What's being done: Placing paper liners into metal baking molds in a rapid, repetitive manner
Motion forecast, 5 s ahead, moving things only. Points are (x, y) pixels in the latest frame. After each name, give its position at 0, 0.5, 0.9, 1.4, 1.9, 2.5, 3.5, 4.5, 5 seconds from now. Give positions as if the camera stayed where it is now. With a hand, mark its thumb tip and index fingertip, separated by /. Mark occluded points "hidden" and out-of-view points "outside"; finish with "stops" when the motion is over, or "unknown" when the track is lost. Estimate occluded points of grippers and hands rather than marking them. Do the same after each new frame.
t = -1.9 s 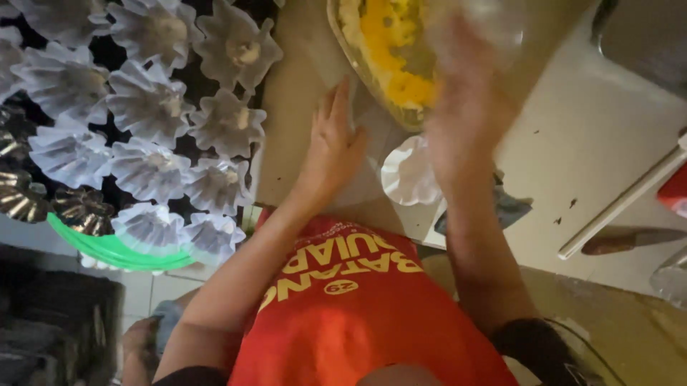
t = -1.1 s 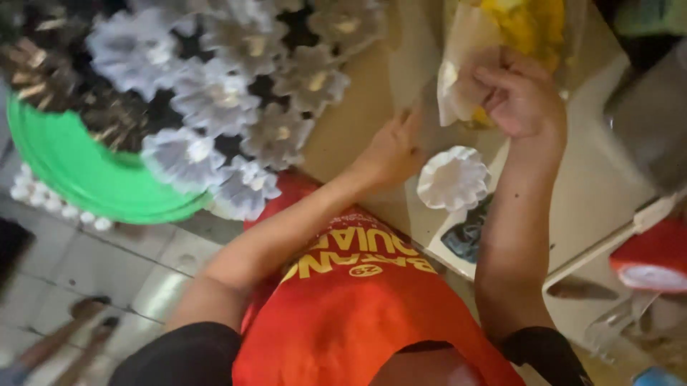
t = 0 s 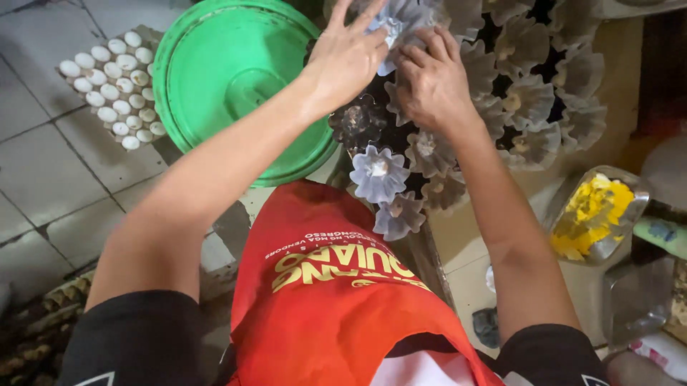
white fluted paper liner: (392, 30) (393, 25) (400, 41) (399, 52) stops
white fluted paper liner: hidden hidden hidden hidden hidden hidden hidden (585, 212) (368, 157)
left hand: (375, 59)/(377, 55) (371, 55)/(371, 54) (379, 57)/(388, 52) (443, 185)/(488, 195) (477, 292)/(485, 267) (498, 302)/(513, 275) (533, 261)/(562, 235) (518, 250)/(555, 236) (318, 204)/(352, 171)
right hand: (398, 80)/(396, 57) (385, 66)/(390, 52) (532, 111)/(533, 75) (505, 324)/(510, 335) (491, 287)/(513, 283) (525, 303)/(531, 304) (606, 249)/(617, 250) (614, 224)/(619, 214) (397, 176)/(381, 177)

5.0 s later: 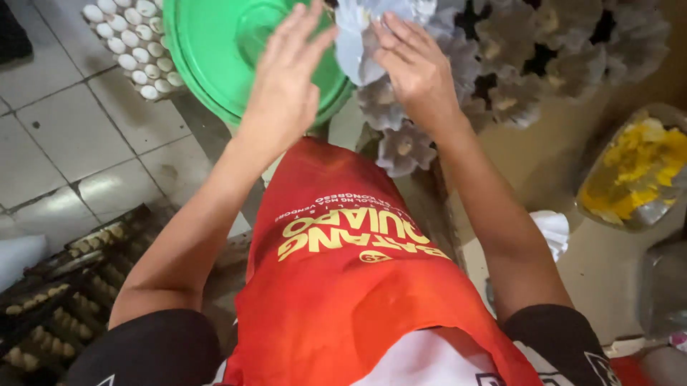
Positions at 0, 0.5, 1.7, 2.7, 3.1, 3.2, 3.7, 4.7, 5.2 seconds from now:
white fluted paper liner: (363, 41) (357, 28) stops
white fluted paper liner: hidden hidden hidden outside (620, 166) (615, 166) (622, 179) outside outside
left hand: (299, 81)/(336, 29) (330, 47)/(338, 42) (556, 192)/(600, 202) (551, 234)/(580, 239) (594, 197)/(646, 166) (594, 197)/(646, 161) (583, 189)/(642, 149) (248, 14)/outside outside
right hand: (393, 52)/(374, 54) (346, 66)/(359, 42) (537, 249)/(552, 251) (685, 299)/outside (606, 161)/(609, 170) (602, 159)/(607, 167) (616, 177)/(645, 190) outside outside

